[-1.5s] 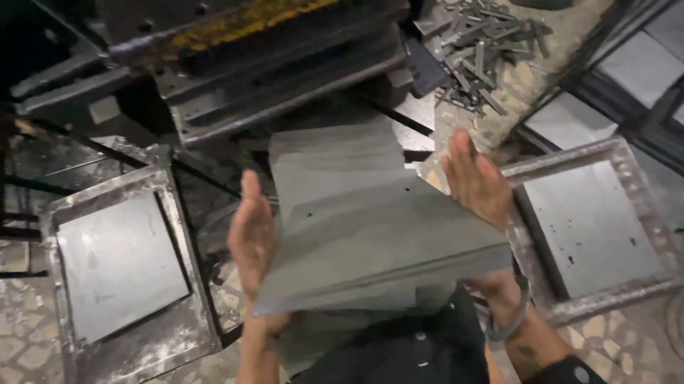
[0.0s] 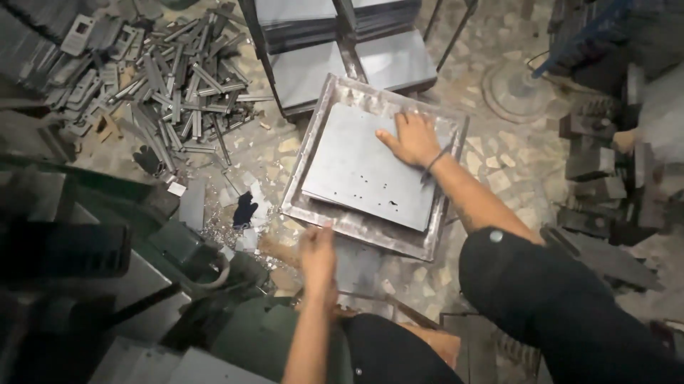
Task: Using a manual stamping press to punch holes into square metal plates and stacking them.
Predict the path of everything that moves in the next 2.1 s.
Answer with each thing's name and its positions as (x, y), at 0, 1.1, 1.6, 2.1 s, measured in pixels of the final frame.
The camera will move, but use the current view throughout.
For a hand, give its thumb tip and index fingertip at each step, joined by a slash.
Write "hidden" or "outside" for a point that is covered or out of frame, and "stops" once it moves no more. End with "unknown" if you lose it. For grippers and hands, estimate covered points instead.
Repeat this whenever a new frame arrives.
stack of punched square metal plates: (372, 167) (349, 180) (337, 198) (338, 206)
left hand: (333, 223)/(321, 227) (288, 210)/(275, 187) (344, 234)/(342, 237) (336, 257)/(331, 260)
right hand: (377, 136)/(395, 122) (403, 226)/(399, 219) (330, 139)/(345, 141) (339, 149)/(346, 156)

